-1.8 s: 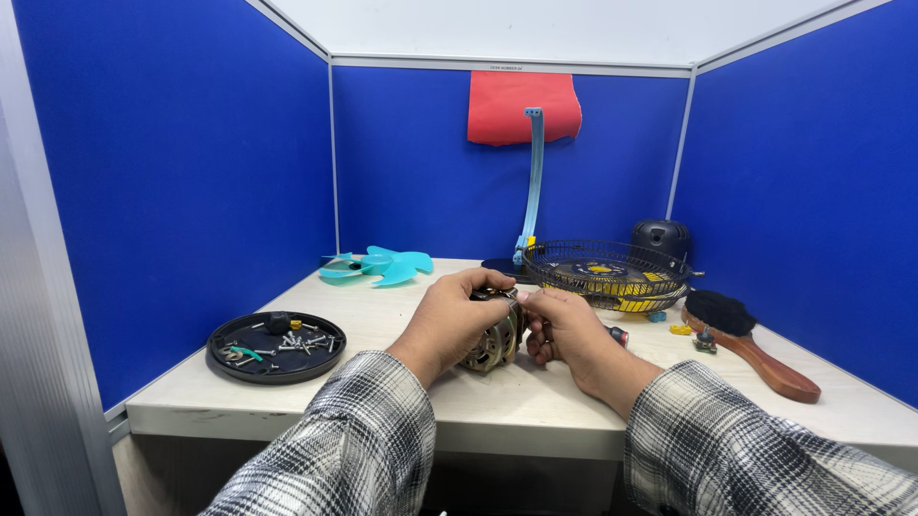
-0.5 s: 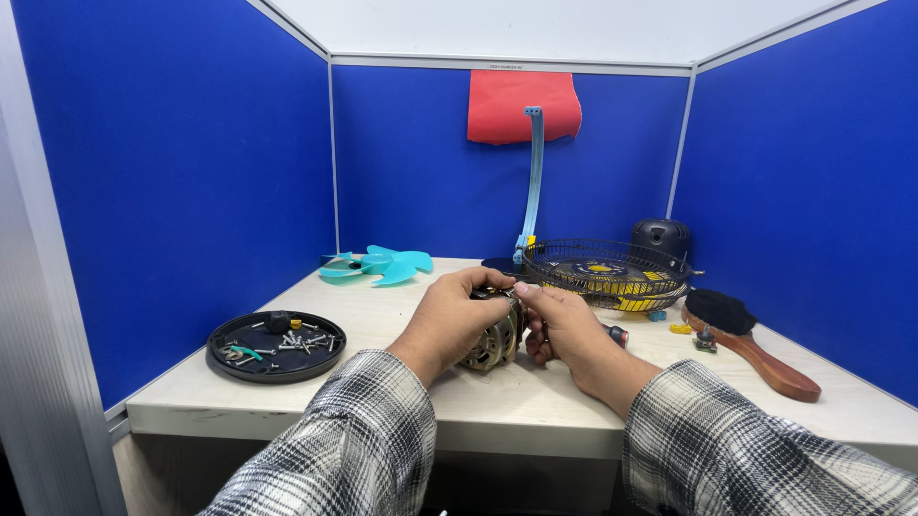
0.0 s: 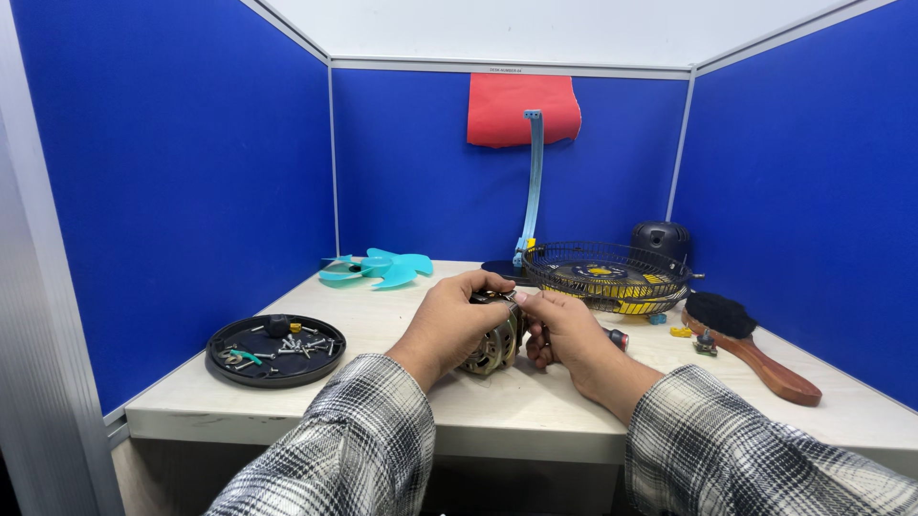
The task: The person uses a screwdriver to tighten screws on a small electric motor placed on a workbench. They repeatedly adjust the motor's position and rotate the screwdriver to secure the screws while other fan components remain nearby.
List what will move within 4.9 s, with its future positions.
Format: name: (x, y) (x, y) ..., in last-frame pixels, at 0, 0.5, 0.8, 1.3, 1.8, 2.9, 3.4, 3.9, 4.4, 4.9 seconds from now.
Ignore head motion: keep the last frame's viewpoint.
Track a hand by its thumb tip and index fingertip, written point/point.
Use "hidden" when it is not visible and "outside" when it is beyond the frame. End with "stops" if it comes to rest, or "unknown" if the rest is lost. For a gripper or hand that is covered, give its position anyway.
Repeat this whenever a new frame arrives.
metal electric fan motor: (491, 335) (490, 335) (492, 336) (498, 348) (478, 333) (474, 324) stops
red and black screwdriver: (615, 338) (615, 338) (615, 338) (615, 338) (552, 311) (564, 322) (562, 322) (555, 323) (561, 316) (565, 303)
left hand: (508, 310)/(511, 290) (508, 310)/(511, 291) (508, 311)/(510, 292) (516, 308)/(480, 288) (507, 291)/(468, 290) stops
right hand: (520, 294)/(533, 320) (527, 294)/(533, 320) (523, 287)/(534, 320) (555, 312)/(560, 299) (566, 319)/(572, 314) (571, 338)/(574, 324) (569, 342)/(574, 322) (566, 330)/(573, 337) (575, 334)/(592, 308) (603, 307)/(629, 292)

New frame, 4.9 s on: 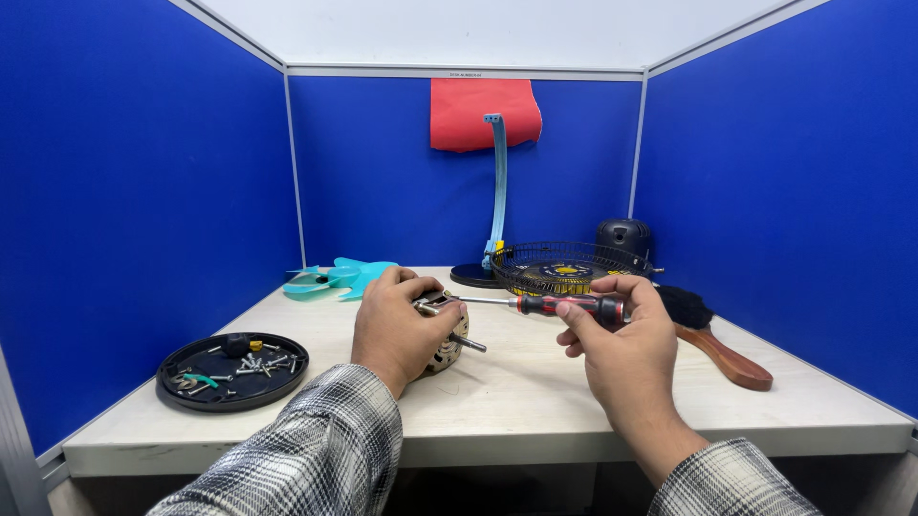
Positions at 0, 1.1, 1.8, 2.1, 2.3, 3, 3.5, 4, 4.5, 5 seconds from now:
red and black screwdriver: (531, 304) (527, 311) (521, 317) (525, 312) (523, 318) (521, 324) (523, 318) (521, 324) (523, 316) (523, 324)
left hand: (460, 307)/(438, 296) (460, 306)/(435, 296) (459, 310)/(436, 298) (459, 309)/(436, 297) (458, 309)/(437, 297) (458, 318)/(438, 297) (452, 321)/(441, 296) (462, 321)/(440, 299) (463, 325)/(416, 290) (470, 325)/(417, 294)
right hand: (568, 306)/(592, 289) (562, 315)/(569, 290) (554, 310)/(553, 312) (562, 309)/(580, 289) (564, 307)/(567, 306) (522, 338)/(527, 318) (530, 330)/(539, 326) (523, 342)/(530, 334) (521, 324)/(536, 320) (520, 341)/(534, 328)

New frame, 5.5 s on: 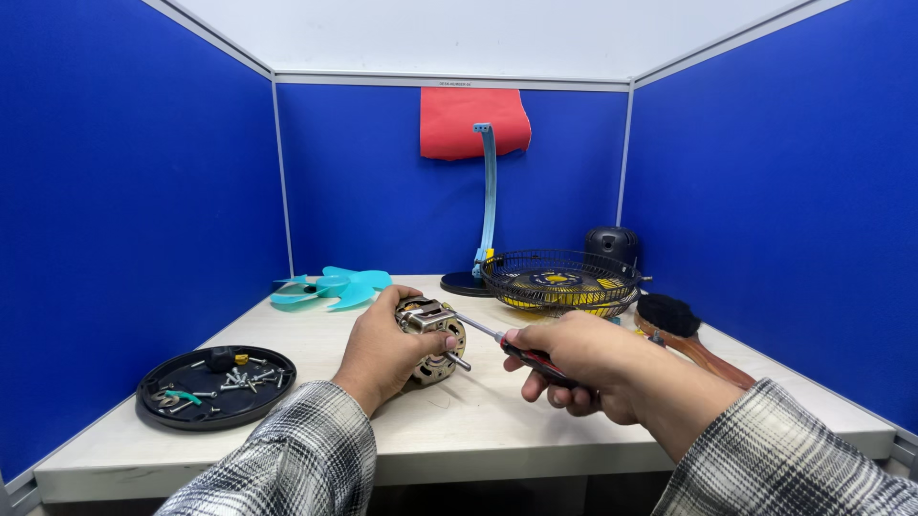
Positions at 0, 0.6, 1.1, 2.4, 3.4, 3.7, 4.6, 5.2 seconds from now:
right hand: (513, 335)/(516, 370) (508, 345)/(511, 378) (520, 354)/(541, 341) (527, 354)/(533, 350) (541, 354)/(552, 339) (530, 357)/(541, 343) (522, 346)/(523, 368) (532, 373)/(542, 350)

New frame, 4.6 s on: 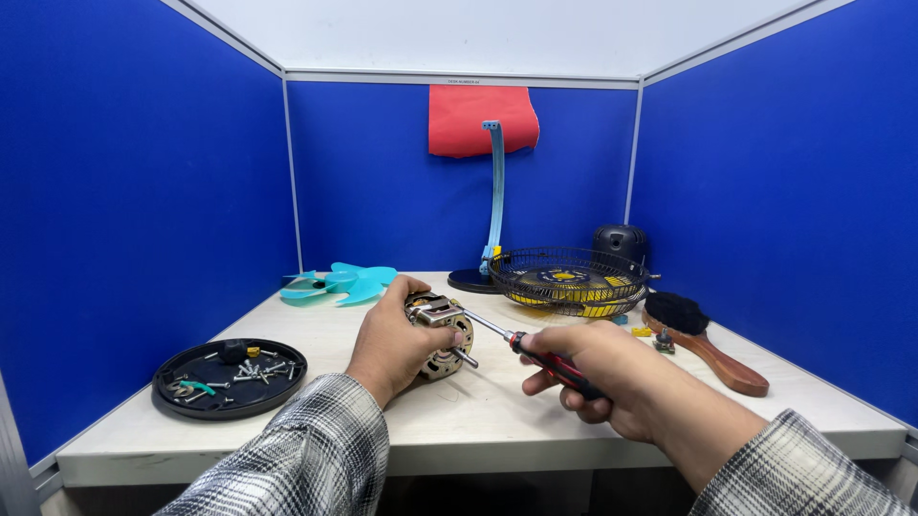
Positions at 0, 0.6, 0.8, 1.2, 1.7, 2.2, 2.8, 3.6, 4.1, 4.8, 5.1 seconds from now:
right hand: (529, 340)/(529, 363) (538, 367)/(547, 345) (540, 355)/(545, 335) (523, 359)/(539, 352) (523, 332)/(526, 360) (524, 344)/(541, 363) (532, 344)/(549, 347) (531, 347)/(547, 351) (534, 355)/(550, 341) (522, 343)/(519, 381) (523, 339)/(533, 378)

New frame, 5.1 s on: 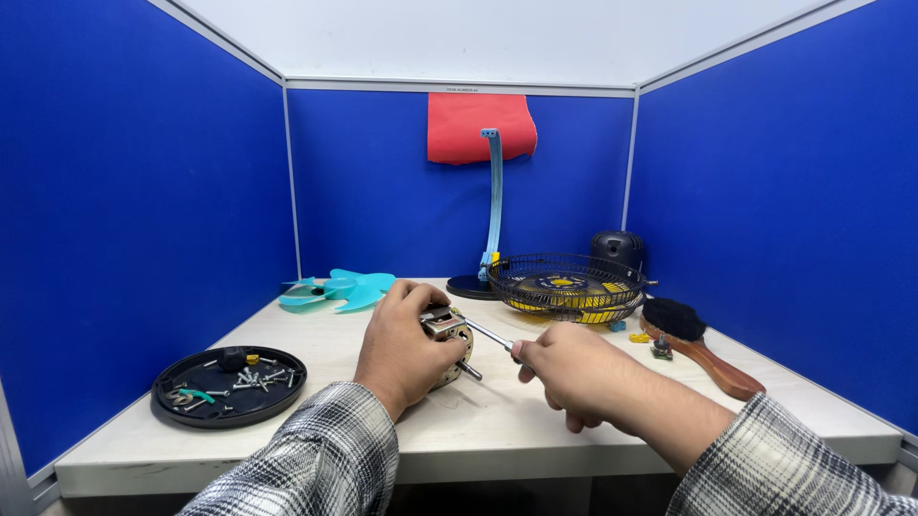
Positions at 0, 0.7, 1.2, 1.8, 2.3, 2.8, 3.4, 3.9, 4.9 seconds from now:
red and black screwdriver: (515, 350) (517, 335) (512, 326) (521, 333) (512, 333) (506, 346) (507, 346) (531, 348) (534, 347)
left hand: (461, 343)/(441, 312) (460, 342)/(445, 309) (457, 342)/(445, 309) (455, 342)/(445, 315) (453, 340)/(443, 314) (450, 336)/(437, 310) (444, 336)/(435, 314) (458, 336)/(422, 283) (460, 323)/(411, 305)
right hand: (521, 345)/(531, 384) (528, 346)/(538, 344) (512, 325)/(533, 347) (520, 352)/(532, 350) (509, 331)/(519, 354) (500, 355)/(515, 361) (499, 331)/(508, 361) (531, 332)/(521, 361) (537, 364)/(546, 349)

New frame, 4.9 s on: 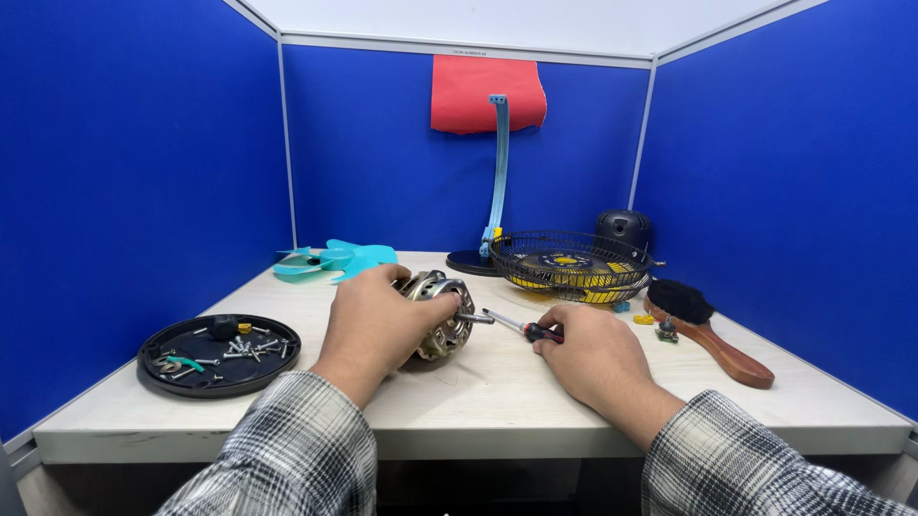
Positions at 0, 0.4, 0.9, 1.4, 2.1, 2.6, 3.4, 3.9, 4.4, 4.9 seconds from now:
red and black screwdriver: (534, 331) (530, 334) (521, 333) (511, 341) (560, 365) stops
small silver screw: hidden hidden hidden hidden hidden (520, 297) (541, 313) stops
left hand: (455, 304)/(405, 283) (478, 306)/(424, 280) (472, 344)/(413, 285) (355, 302)/(359, 302) (248, 337)/(242, 341) (508, 300)/(501, 299) (534, 325)/(526, 317) stops
right hand: (536, 348)/(545, 332) (534, 350)/(540, 335) (530, 350)/(529, 330) (518, 333)/(525, 322) (523, 335)/(528, 333) (555, 291)/(542, 323) (560, 299)/(547, 324) (557, 321)/(549, 313) (553, 317)/(547, 318) (557, 315)/(540, 317)

